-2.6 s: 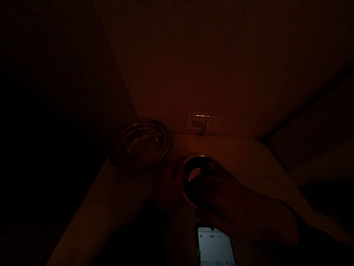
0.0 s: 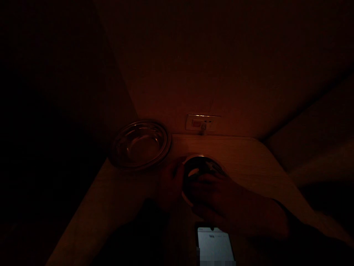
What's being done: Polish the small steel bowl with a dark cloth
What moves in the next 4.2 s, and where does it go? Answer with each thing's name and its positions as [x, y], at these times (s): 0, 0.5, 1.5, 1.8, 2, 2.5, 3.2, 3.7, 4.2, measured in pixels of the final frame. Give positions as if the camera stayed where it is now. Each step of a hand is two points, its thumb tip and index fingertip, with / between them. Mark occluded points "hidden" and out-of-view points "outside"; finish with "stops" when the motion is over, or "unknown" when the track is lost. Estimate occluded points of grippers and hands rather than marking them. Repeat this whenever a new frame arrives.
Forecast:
right hand: [194, 209]/[190, 203] [200, 209]/[195, 207] [200, 205]/[195, 206] [200, 205]/[195, 206] [195, 201]/[188, 198] [204, 203]/[203, 207] [195, 203]/[189, 199] [199, 205]/[192, 203] [206, 203]/[202, 206]

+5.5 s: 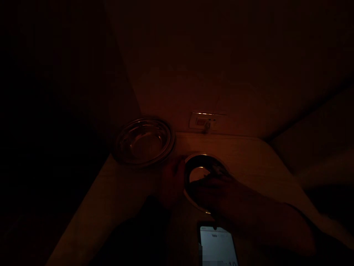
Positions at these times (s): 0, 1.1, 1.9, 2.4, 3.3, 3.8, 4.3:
right hand: [214, 211]/[193, 201] [207, 209]/[195, 197] [196, 198]/[189, 196] [206, 201]/[196, 195] [202, 206]/[192, 202] [210, 205]/[201, 204] [208, 202]/[197, 199]

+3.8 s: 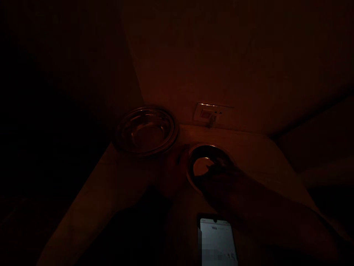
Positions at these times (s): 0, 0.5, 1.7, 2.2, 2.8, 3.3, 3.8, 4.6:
small steel bowl: [210, 171] [210, 170] [212, 173] [211, 173] [213, 176] stops
dark cloth: [216, 170] [215, 168] [212, 165] [210, 167] [212, 171] [210, 167] [212, 168] [209, 167]
left hand: [187, 149]/[192, 145] [188, 152]/[193, 146] [190, 153]/[197, 147] [189, 154]/[195, 147] [192, 153]/[193, 149] [190, 157]/[196, 154] [192, 154]/[197, 150] [194, 155]/[200, 150]
right hand: [212, 198]/[203, 196] [211, 195]/[199, 191] [207, 188]/[193, 178] [212, 191]/[199, 189] [221, 196]/[205, 193] [212, 180]/[201, 170] [215, 191]/[198, 190] [210, 182]/[198, 177]

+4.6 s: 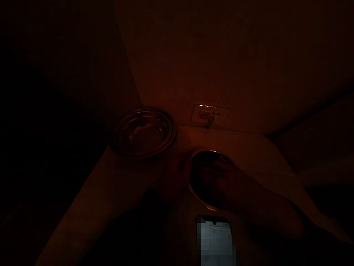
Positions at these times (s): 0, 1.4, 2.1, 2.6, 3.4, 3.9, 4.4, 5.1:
dark cloth: [208, 168] [213, 173] [208, 170] [214, 173] [211, 172] [214, 174] [209, 168] [215, 172]
right hand: [209, 184]/[197, 178] [217, 200]/[206, 200] [208, 186]/[199, 179] [218, 202]/[208, 200] [212, 208]/[195, 199] [220, 214]/[201, 204] [201, 192]/[194, 178] [210, 218]/[193, 191]

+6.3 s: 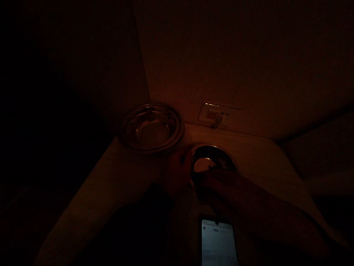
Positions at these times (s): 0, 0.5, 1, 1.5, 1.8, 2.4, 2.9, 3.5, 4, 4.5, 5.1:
dark cloth: [217, 168] [216, 169] [222, 168] [221, 169] [222, 168] [227, 170] [221, 167] [221, 167] [229, 172] [224, 167] [224, 167]
right hand: [207, 198]/[200, 194] [203, 195]/[198, 187] [203, 197]/[195, 190] [205, 201]/[196, 191] [201, 194]/[192, 180] [212, 197]/[206, 193] [204, 198]/[195, 188] [204, 199]/[195, 190] [215, 201]/[206, 196] [204, 199]/[195, 189] [206, 201]/[198, 191]

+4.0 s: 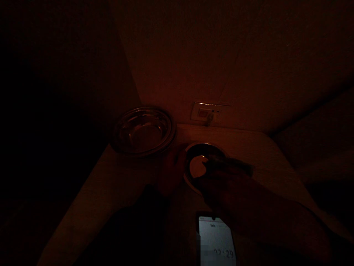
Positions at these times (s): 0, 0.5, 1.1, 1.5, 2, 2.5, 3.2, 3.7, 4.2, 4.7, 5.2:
dark cloth: [221, 168] [217, 164] [216, 164] [215, 167] [215, 164] [218, 163] [220, 163] [214, 163] [217, 164] stops
left hand: [185, 149]/[190, 144] [185, 150]/[189, 143] [186, 150]/[191, 143] [184, 149]/[189, 145] [181, 149]/[187, 144] [179, 148]/[182, 140] [182, 150]/[186, 140] [183, 149]/[187, 140] [182, 148]/[185, 140] [185, 151]/[188, 143] [184, 152]/[184, 141]
right hand: [210, 197]/[201, 193] [199, 196]/[190, 188] [200, 198]/[192, 189] [194, 196]/[188, 182] [186, 192]/[182, 175] [200, 193]/[191, 180] [205, 194]/[192, 176] [190, 192]/[183, 172] [195, 191]/[187, 174] [195, 188]/[189, 170] [196, 187]/[187, 170]

